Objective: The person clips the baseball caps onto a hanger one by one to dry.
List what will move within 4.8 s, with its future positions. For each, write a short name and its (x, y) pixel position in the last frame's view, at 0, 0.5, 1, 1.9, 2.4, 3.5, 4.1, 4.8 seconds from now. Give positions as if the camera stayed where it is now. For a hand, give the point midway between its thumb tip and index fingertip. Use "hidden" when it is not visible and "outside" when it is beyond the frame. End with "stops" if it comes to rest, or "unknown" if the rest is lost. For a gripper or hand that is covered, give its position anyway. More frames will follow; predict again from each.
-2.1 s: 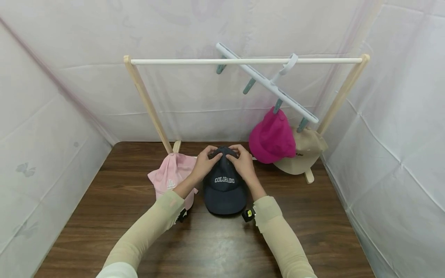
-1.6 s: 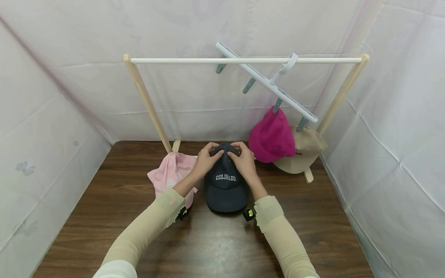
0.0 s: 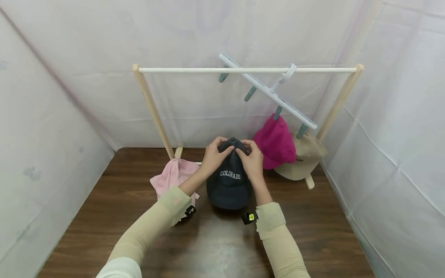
dark navy Colorado cap: (229, 175) (230, 175) (233, 174) (235, 170) (235, 167) (237, 164) (237, 160) (239, 158)
left hand: (226, 145) (226, 144) (229, 144) (233, 140) (234, 137) (236, 133) (236, 130) (237, 127)
right hand: (233, 145) (234, 145) (236, 144) (240, 140) (241, 138) (243, 134) (243, 131) (246, 128)

